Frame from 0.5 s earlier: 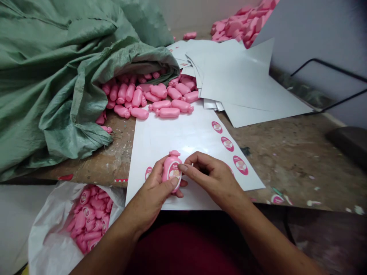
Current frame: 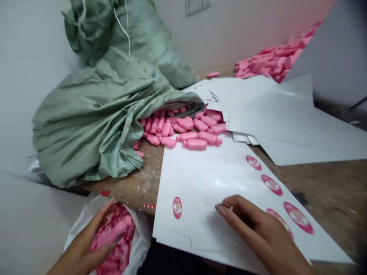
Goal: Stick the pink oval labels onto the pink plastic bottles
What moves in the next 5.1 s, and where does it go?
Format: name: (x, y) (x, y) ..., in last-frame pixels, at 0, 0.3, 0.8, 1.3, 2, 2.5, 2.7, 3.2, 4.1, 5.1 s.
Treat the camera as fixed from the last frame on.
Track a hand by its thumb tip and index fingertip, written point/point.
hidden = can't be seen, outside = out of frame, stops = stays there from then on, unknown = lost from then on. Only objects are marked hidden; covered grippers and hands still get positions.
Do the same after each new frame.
pink plastic bottle: (153, 140) (153, 140) (157, 137) (182, 178) (183, 177) (185, 179) (185, 178) (184, 178) (184, 178) (197, 215)
pink oval label: hidden hidden (193, 210) (193, 210) (193, 210) (193, 210) (193, 210) (193, 210) (193, 210) (201, 223)
black pen-like tool: (231, 209) (233, 211) (237, 216) (209, 212) (210, 208) (209, 207) (210, 207) (209, 206) (220, 209) hidden
white label backing sheet: (235, 195) (235, 195) (236, 188) (231, 187) (237, 183) (237, 182) (238, 182) (239, 183) (245, 190) (245, 190)
left hand: (119, 230)/(116, 198) (150, 150)/(154, 146) (164, 144)/(162, 140) (187, 173)/(181, 164) (185, 171)/(184, 166) (186, 173)/(184, 164) (187, 173)/(184, 165) (187, 173)/(184, 165) (185, 173)/(185, 166) (185, 190)/(205, 195)

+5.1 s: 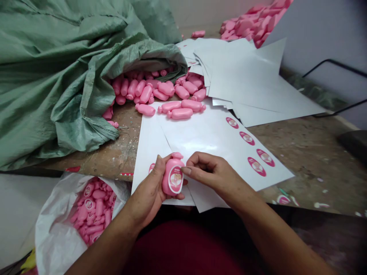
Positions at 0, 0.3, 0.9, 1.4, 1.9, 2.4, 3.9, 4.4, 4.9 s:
pink plastic bottle: (146, 94) (146, 94) (146, 94) (146, 94) (146, 94) (146, 94) (146, 94) (142, 91) (151, 139)
pink oval label: (176, 180) (176, 179) (176, 177) (168, 179) hidden hidden hidden hidden hidden
pink oval label: (152, 168) (152, 168) (152, 168) (152, 168) (152, 168) (152, 168) (163, 176) (191, 178) (190, 181)
black pen-like tool: hidden hidden hidden (202, 163) (177, 173) (168, 168) hidden hidden hidden
left hand: (161, 152)/(181, 156) (161, 152)/(181, 155) (185, 174)/(181, 155) (169, 171)/(173, 160) (137, 165)/(140, 154) (156, 144)/(158, 139) (156, 139)/(156, 136) (152, 113)/(152, 109) (161, 145)/(155, 125)
right hand: (179, 169)/(188, 173) (178, 169)/(189, 173) (183, 161)/(191, 169) (184, 164)/(194, 162) (169, 169)/(167, 172) (163, 163)/(164, 167) (158, 161)/(177, 168) (196, 164)/(204, 174) (195, 168)/(204, 176)

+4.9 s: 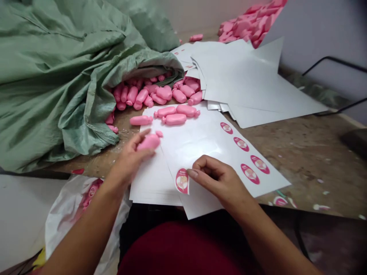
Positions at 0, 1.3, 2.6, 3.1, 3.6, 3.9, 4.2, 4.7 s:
pink plastic bottle: (149, 142) (175, 178) (139, 189) hidden hidden hidden hidden hidden
pink plastic bottle: (140, 120) (140, 120) (140, 120) (140, 120) (140, 120) (140, 120) (146, 126) (168, 136)
pink oval label: (182, 181) (178, 182) (138, 192) hidden hidden hidden hidden hidden
black pen-like tool: hidden hidden (222, 170) (234, 178) (244, 184) (222, 178) (238, 172) (200, 162)
white label backing sheet: (215, 153) (215, 153) (215, 153) (215, 159) (180, 160) (181, 159) (181, 159) (178, 151)
left hand: (157, 148)/(152, 129) (162, 159)/(180, 159) (138, 198)/(140, 174) (190, 221)/(207, 217) (140, 200)/(156, 195) (142, 156)/(147, 144) (148, 129)/(150, 124) (179, 141)/(172, 128)
right hand: (186, 169)/(196, 177) (182, 171)/(187, 179) (203, 170)/(210, 166) unknown

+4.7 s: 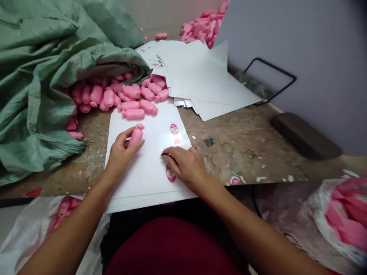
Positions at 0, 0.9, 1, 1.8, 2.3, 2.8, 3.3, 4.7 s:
pink plastic bottle: (136, 137) (150, 153) (150, 153) (147, 153) (158, 170) (156, 172) (157, 170) hidden
pink plastic bottle: (134, 114) (134, 114) (134, 114) (134, 114) (134, 114) (134, 114) (134, 114) (140, 147)
pink oval label: (170, 173) (170, 173) (170, 173) (161, 171) (158, 175) (156, 176) (155, 175) hidden
black pen-like tool: (170, 159) (178, 166) (178, 166) (183, 166) (185, 164) (187, 163) (189, 161) (194, 162)
white label backing sheet: (150, 151) (139, 149) stops
left hand: (147, 141)/(140, 128) (152, 146)/(151, 141) (153, 146)/(152, 142) (148, 145)/(150, 143) (141, 149)/(163, 151) (143, 149)/(165, 153) (172, 180)/(166, 155) (144, 156)/(144, 143)
right hand: (165, 156)/(163, 156) (172, 163)/(171, 166) (172, 163)/(171, 166) (167, 163)/(177, 168) (165, 164)/(169, 170) (164, 164)/(169, 172) (169, 158)/(173, 162) (184, 160)/(182, 162)

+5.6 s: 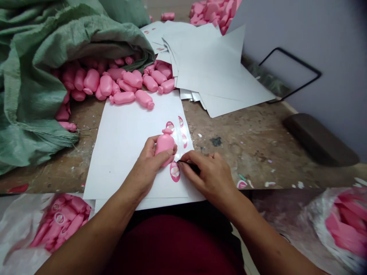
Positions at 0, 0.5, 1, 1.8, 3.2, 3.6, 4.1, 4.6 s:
pink plastic bottle: (165, 147) (164, 148) (162, 150) (168, 171) (166, 172) (169, 173) stops
pink oval label: (175, 172) (175, 174) (185, 180) (173, 181) (170, 182) (178, 186) (173, 187) (173, 185)
black pen-like tool: (191, 165) (188, 166) hidden hidden (193, 171) (198, 164) (194, 163) (193, 164)
left hand: (174, 148)/(168, 139) (171, 146)/(167, 140) (171, 144)/(166, 136) (154, 149)/(174, 148) (163, 152)/(172, 149) (162, 154)/(174, 152) (155, 150)/(174, 149) (161, 154)/(175, 150)
right hand: (182, 162)/(181, 164) (178, 161)/(184, 165) (187, 159)/(194, 167) (175, 162)/(181, 169) (175, 171)/(178, 167) (176, 171)/(182, 168) (172, 170)/(178, 171) (171, 169)/(179, 171)

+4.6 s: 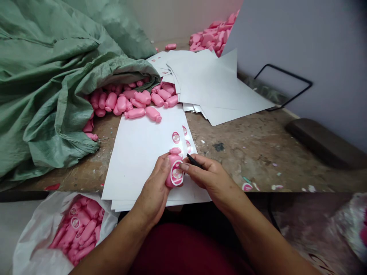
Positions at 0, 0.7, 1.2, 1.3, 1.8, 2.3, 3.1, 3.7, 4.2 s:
pink plastic bottle: (175, 170) (175, 169) (171, 167) (171, 166) (166, 169) hidden hidden hidden hidden
pink oval label: (177, 173) (178, 174) (172, 169) (171, 167) (166, 170) hidden hidden hidden hidden
black pen-like tool: (195, 162) (195, 165) (202, 164) (202, 165) (202, 167) (201, 153) (191, 154) (190, 154) hidden
left hand: (168, 155)/(180, 153) (173, 157)/(180, 152) (180, 164)/(176, 153) (184, 173)/(176, 150) (160, 155)/(171, 153) (112, 182)/(111, 160) (178, 167)/(177, 143) (180, 169)/(176, 140) (181, 173)/(174, 139)
right hand: (176, 166)/(184, 169) (180, 165)/(183, 171) (184, 163)/(188, 159) (185, 164)/(188, 163) (185, 166)/(188, 164) (191, 150)/(187, 149) (185, 151)/(183, 153) (184, 152)/(184, 152) (194, 141)/(201, 152)

